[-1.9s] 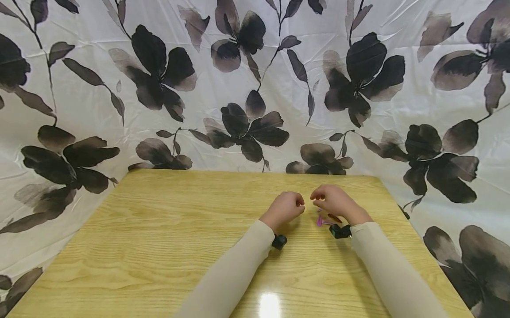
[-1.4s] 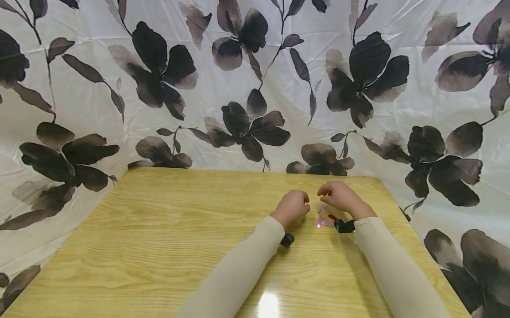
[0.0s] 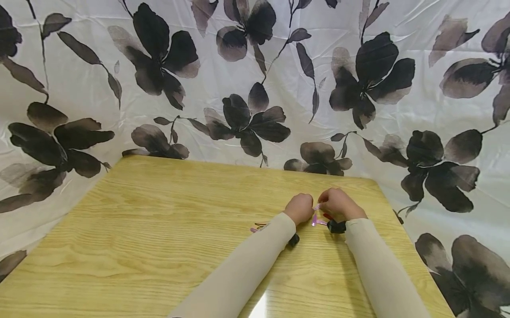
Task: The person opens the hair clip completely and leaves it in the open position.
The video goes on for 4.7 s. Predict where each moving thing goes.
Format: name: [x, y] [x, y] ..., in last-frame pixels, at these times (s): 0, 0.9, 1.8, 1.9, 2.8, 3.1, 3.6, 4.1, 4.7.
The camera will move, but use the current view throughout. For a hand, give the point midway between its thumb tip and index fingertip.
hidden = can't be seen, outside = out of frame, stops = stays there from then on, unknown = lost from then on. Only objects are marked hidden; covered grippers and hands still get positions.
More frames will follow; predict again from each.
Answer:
light pink snap hair clip: [317, 208] [317, 207] [315, 200] [315, 198] [303, 195] [300, 193] [287, 194] [280, 197] [273, 200]
left hand: [302, 209] [302, 208] [300, 199] [299, 198] [289, 194] [285, 194] [274, 194] [268, 197] [262, 200]
right hand: [310, 204] [312, 206] [310, 201] [309, 200] [300, 196] [295, 196] [284, 195] [277, 198] [270, 201]

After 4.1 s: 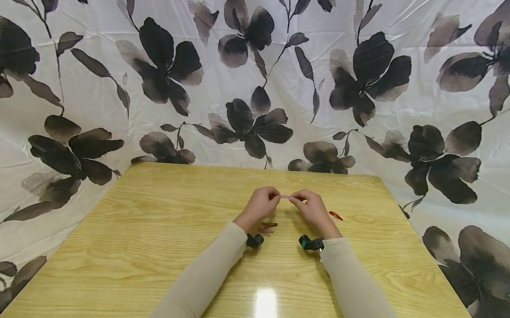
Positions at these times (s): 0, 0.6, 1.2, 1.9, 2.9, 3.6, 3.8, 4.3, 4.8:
light pink snap hair clip: [284, 196] [278, 200] [276, 202] [274, 203] [272, 205] [272, 207] [272, 208] [270, 210] [269, 213]
left hand: [273, 196] [267, 200] [265, 201] [263, 202] [261, 203] [261, 205] [261, 205] [259, 208] [257, 210]
right hand: [282, 197] [275, 200] [273, 202] [272, 203] [270, 204] [269, 207] [269, 207] [269, 210] [268, 212]

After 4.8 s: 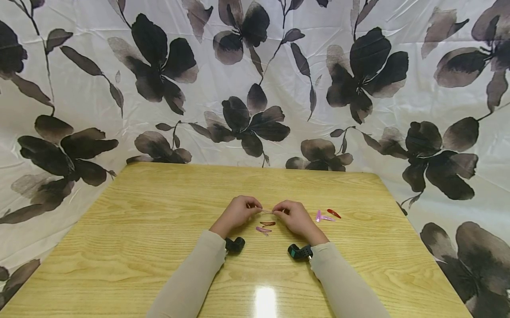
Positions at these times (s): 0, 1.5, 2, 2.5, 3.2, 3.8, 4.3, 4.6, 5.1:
left hand: [255, 209] [253, 213] [253, 213] [253, 213] [253, 211] [256, 208] [267, 204] [276, 203] [290, 202]
right hand: [265, 211] [263, 216] [263, 216] [262, 216] [263, 215] [265, 212] [274, 207] [285, 202] [301, 200]

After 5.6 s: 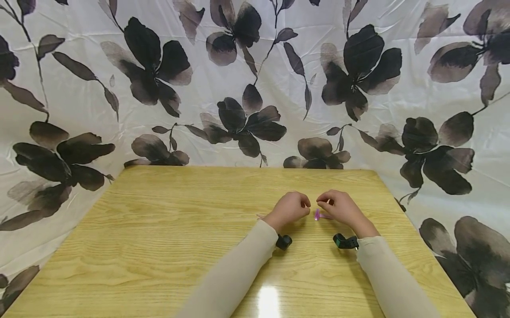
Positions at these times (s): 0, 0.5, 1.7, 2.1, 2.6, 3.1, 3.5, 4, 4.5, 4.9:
light pink snap hair clip: [325, 216] [325, 216] [327, 217] [326, 216] [326, 215] [324, 210] [320, 207] [310, 204] [300, 202] [291, 201]
left hand: [300, 207] [308, 211] [313, 216] [312, 216] [312, 213] [308, 209] [305, 206] [296, 204] [287, 202] [280, 202]
right hand: [309, 202] [317, 208] [322, 217] [322, 217] [323, 217] [320, 212] [317, 207] [306, 204] [296, 202] [288, 202]

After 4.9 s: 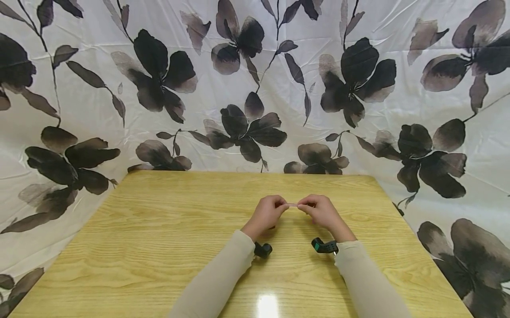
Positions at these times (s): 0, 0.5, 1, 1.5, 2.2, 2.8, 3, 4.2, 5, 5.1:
light pink snap hair clip: [292, 204] [283, 205] [277, 208] [275, 211] [276, 214] [276, 214] [276, 215] [270, 227] [269, 237] [269, 237]
left hand: [281, 205] [272, 204] [267, 207] [266, 210] [267, 213] [266, 214] [265, 215] [259, 227] [256, 239] [256, 239]
right hand: [289, 205] [279, 206] [274, 207] [272, 210] [274, 213] [273, 214] [273, 214] [269, 225] [267, 235] [267, 235]

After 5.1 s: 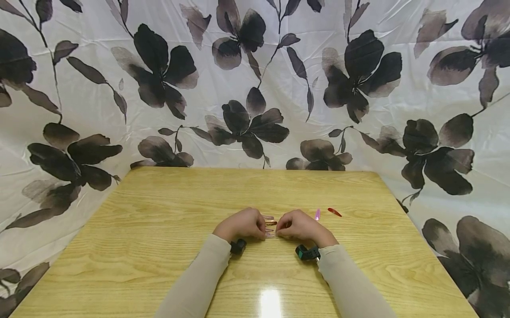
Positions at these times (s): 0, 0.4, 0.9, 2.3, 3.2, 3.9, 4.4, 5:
left hand: [257, 236] [257, 235] [256, 235] [264, 221] [292, 202] [300, 200] [304, 202] [309, 207]
right hand: [269, 232] [269, 233] [269, 234] [271, 222] [296, 207] [306, 205] [310, 210] [309, 215]

